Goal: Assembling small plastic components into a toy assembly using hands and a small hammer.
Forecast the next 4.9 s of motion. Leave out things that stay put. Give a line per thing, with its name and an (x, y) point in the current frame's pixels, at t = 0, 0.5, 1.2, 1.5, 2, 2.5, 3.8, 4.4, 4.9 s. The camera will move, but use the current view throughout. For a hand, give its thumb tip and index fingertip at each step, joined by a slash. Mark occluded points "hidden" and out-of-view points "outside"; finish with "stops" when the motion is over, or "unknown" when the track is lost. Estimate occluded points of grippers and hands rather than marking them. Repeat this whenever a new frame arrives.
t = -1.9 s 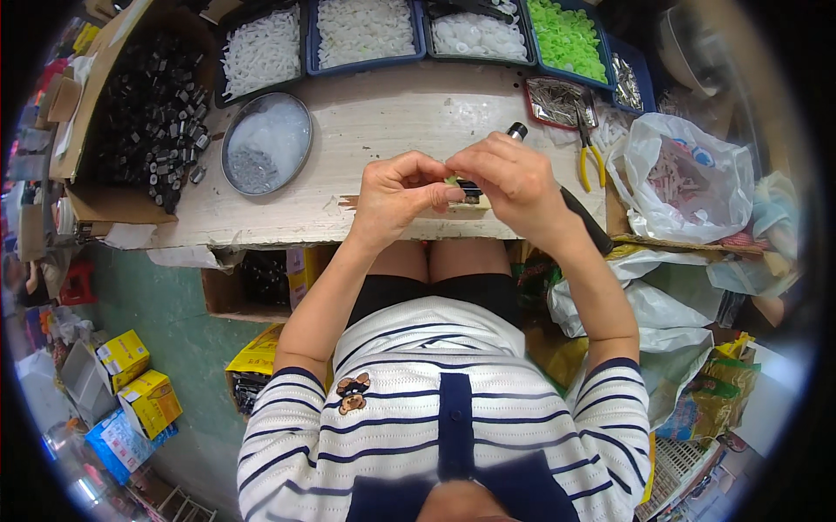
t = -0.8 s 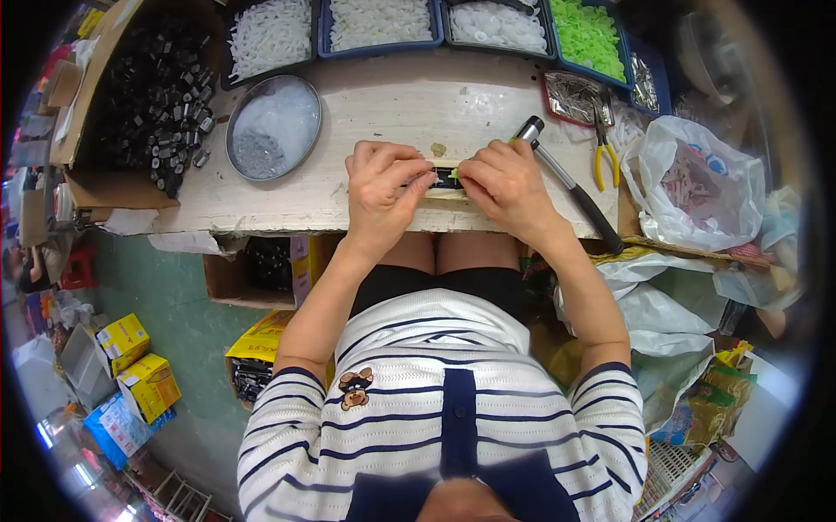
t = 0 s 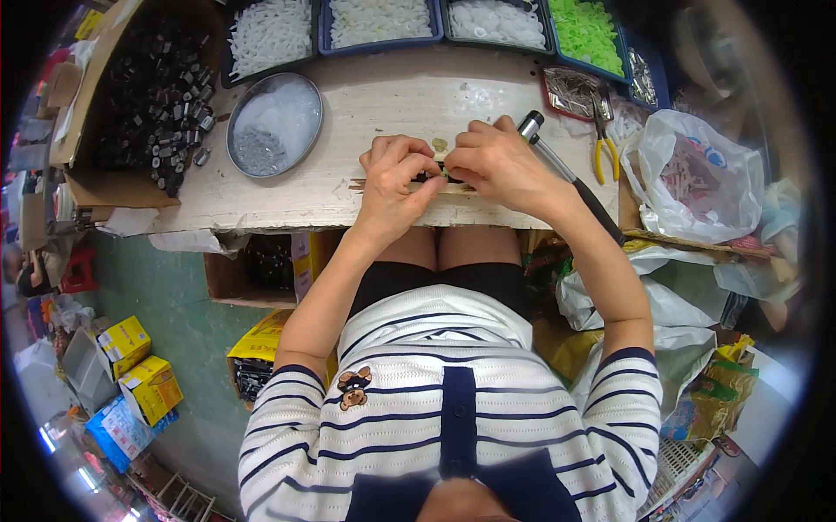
small white plastic piece: hidden hidden hidden (268, 19) (248, 49) (270, 142) (411, 149) (419, 152) (441, 166)
long pale plastic lever: hidden hidden hidden hidden (691, 151) (652, 134) (437, 158) (482, 168) (474, 172)
left hand: (436, 182)/(434, 175) (445, 186)/(440, 166) (297, 31)/(298, 19) (268, 26)/(273, 19) (252, 52)/(252, 45) (271, 145)/(271, 137) (406, 145)/(410, 137) (426, 162)/(425, 141) (443, 181)/(444, 155)
right hand: (459, 177)/(461, 172) (673, 154)/(679, 151) (660, 165)/(661, 156) (674, 159)/(673, 151) (679, 156)/(674, 151) (653, 141)/(655, 123) (468, 174)/(459, 151) (505, 175)/(503, 170) (496, 178)/(498, 175)

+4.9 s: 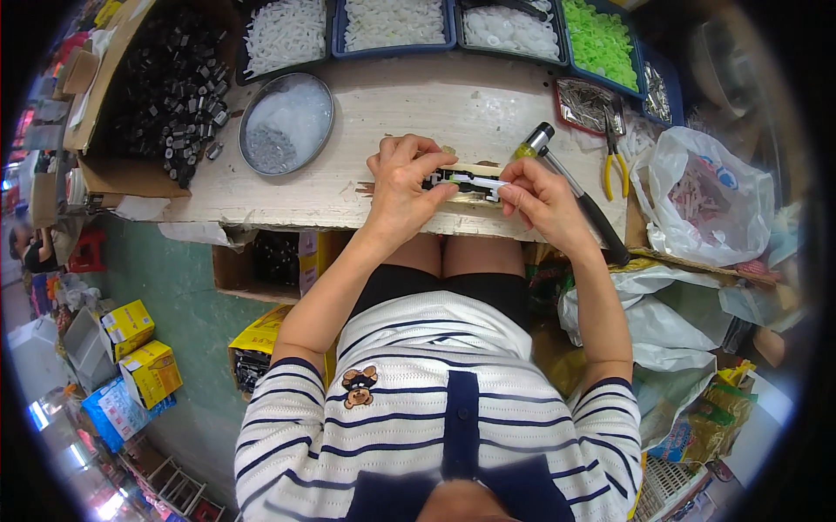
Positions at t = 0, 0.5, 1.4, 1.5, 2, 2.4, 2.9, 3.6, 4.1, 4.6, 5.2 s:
small hammer with yellow tip and black grip: (577, 192) (577, 192) (577, 192) (577, 192) (577, 192) (577, 192) (577, 192) (581, 197) (576, 229) (560, 227) (535, 213)
black plastic housing cover: hidden hidden outside outside outside (499, 82) (434, 177) (458, 178) (461, 176) (458, 176) (445, 175)
left hand: (450, 190)/(452, 164) (450, 188)/(450, 172) (447, 188)/(448, 185) (446, 190)/(447, 187) (447, 195)/(448, 191) (434, 196)/(432, 158) (413, 190)/(408, 153) (404, 195)/(449, 179) (409, 188)/(453, 178) (411, 187)/(453, 181) (412, 180)/(442, 143)
right hand: (502, 190)/(505, 187) (498, 189)/(502, 184) (496, 183)/(510, 181) (496, 186)/(508, 183) (503, 10)/outside (514, 106)/(504, 72) (458, 191)/(442, 164) (556, 175)/(557, 154) (528, 205)/(525, 181) (507, 203)/(513, 193) (486, 181)/(485, 169)

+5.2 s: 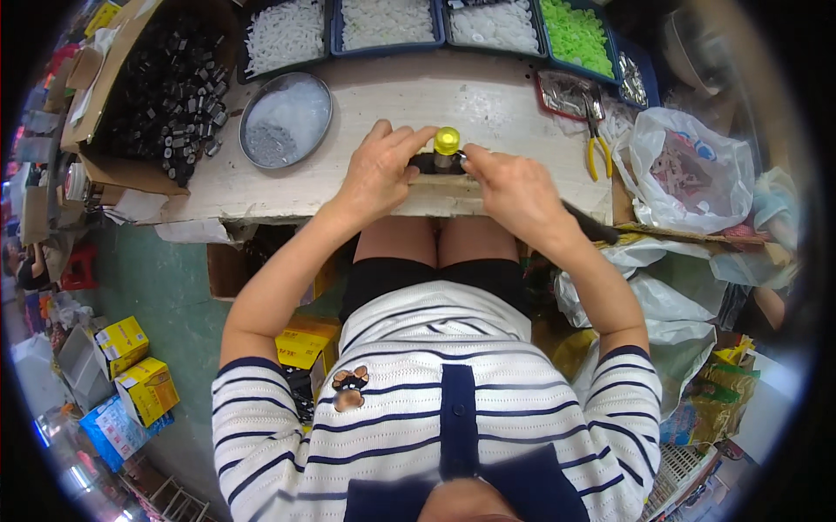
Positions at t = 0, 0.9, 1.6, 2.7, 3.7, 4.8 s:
small hammer with yellow tip and black grip: (525, 189) (500, 154) (510, 186) (551, 166) stops
yellow-handled pliers: (596, 140) (596, 140) (596, 140) (523, 180) (476, 221) hidden
black plastic toy housing: (451, 168) (451, 168) hidden (428, 179) (401, 238) hidden
black plastic housing cover: (438, 163) (440, 164) (440, 164) (426, 175) (401, 234) hidden
left hand: (407, 170)/(434, 132) (451, 218)/(464, 194) (414, 199)/(420, 185) (435, 167)/(441, 147) (408, 204)/(430, 213) (228, 143)/(219, 136)
right hand: (477, 163)/(476, 152) (441, 146)/(440, 132) (463, 176)/(457, 153) (520, 193)/(526, 187) (480, 237)/(491, 222) (568, 109)/(572, 98)

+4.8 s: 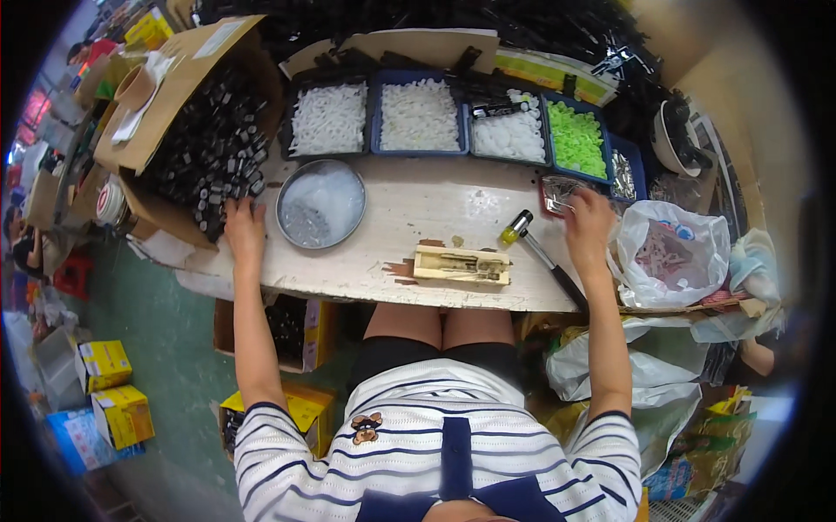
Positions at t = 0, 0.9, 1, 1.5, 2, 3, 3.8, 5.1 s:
black plastic toy housing: hidden (578, 96) (555, 165) (475, 255) (466, 262) stops
small silver motor: hidden (239, 210) (239, 217) (367, 251) (413, 258) (434, 261) stops
left hand: (259, 207)/(251, 199) (248, 216)/(240, 208) (248, 221)/(244, 214) (371, 253)/(368, 236) (414, 261)/(411, 243) (430, 267)/(432, 253) (427, 226)/(423, 202) (446, 187)/(444, 177)
right hand: (567, 209)/(571, 199) (601, 94)/(595, 89) (571, 149)/(569, 150) (458, 278)/(447, 251) (434, 282)/(430, 254) (471, 255)/(459, 254) (554, 206)/(552, 196) (553, 200)/(550, 194)

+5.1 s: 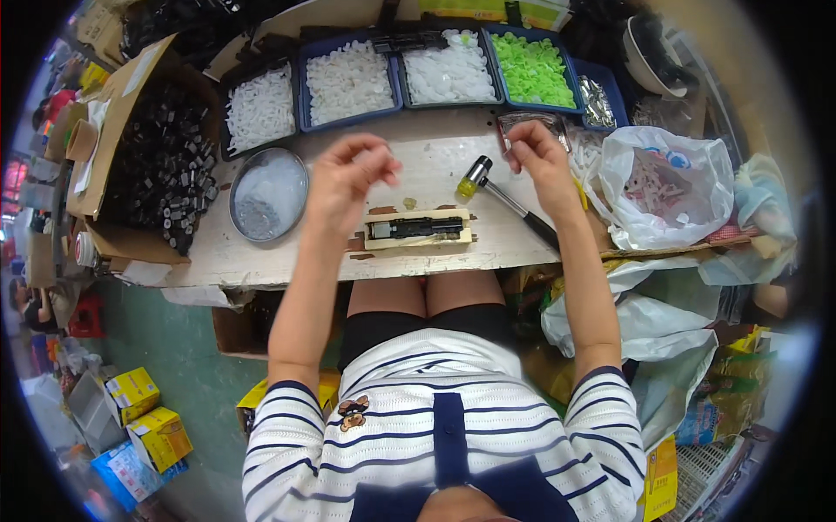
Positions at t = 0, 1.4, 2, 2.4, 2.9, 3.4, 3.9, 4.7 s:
small white gear: (391, 163) (407, 215) (402, 226) (400, 228) (399, 231) (399, 231) (399, 231) hidden
flat white gear: hidden hidden hidden hidden hidden (437, 71) (427, 62) (435, 211)
thin metal axle pin: (509, 147) (412, 216) hidden hidden hidden hidden hidden hidden
thin metal axle pin: hidden hidden hidden hidden hidden hidden (537, 120) (431, 199)
left hand: (380, 151)/(378, 140) (402, 225)/(405, 206) (388, 220)/(386, 205) (400, 220)/(395, 204) (445, 88)/(434, 82) (436, 80)/(439, 69) (429, 68)/(431, 59) (426, 220)/(424, 211)
right hand: (515, 143)/(510, 137) (420, 214)/(419, 206) (416, 224)/(414, 220) (434, 211)/(424, 205) (536, 148)/(536, 143) (536, 143)/(528, 138) (538, 124)/(538, 116) (436, 189)/(435, 181)

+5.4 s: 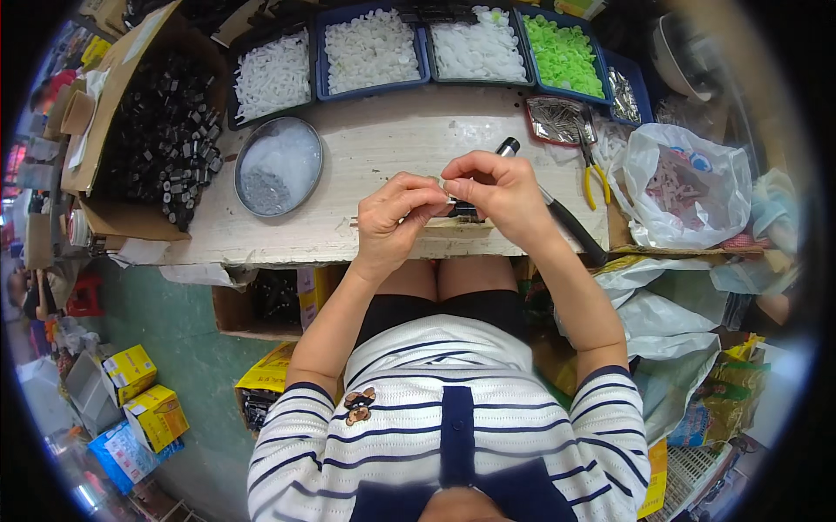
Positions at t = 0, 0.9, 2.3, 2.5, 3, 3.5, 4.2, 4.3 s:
flat white gear: (448, 196) (429, 209) (408, 216) (408, 216) hidden hidden hidden hidden
small green gear: hidden hidden hidden (558, 53) (488, 169) (466, 185) (455, 189) (455, 188)
thin metal axle pin: hidden hidden hidden hidden (518, 156) (476, 175) (461, 183) (461, 188)
left hand: (443, 204)/(446, 198) (427, 224)/(424, 200) (541, 70)/(546, 63) (553, 66)/(553, 58) (480, 164)/(491, 152) (454, 185)/(462, 174) (443, 191)/(448, 183) (441, 191)/(445, 183)
right hand: (450, 187)/(447, 179) (450, 217)/(442, 207) (553, 129)/(546, 127) (557, 129)/(550, 126) (530, 152)/(524, 149) (487, 171)/(483, 169) (467, 185)/(466, 180) (471, 193)/(471, 186)

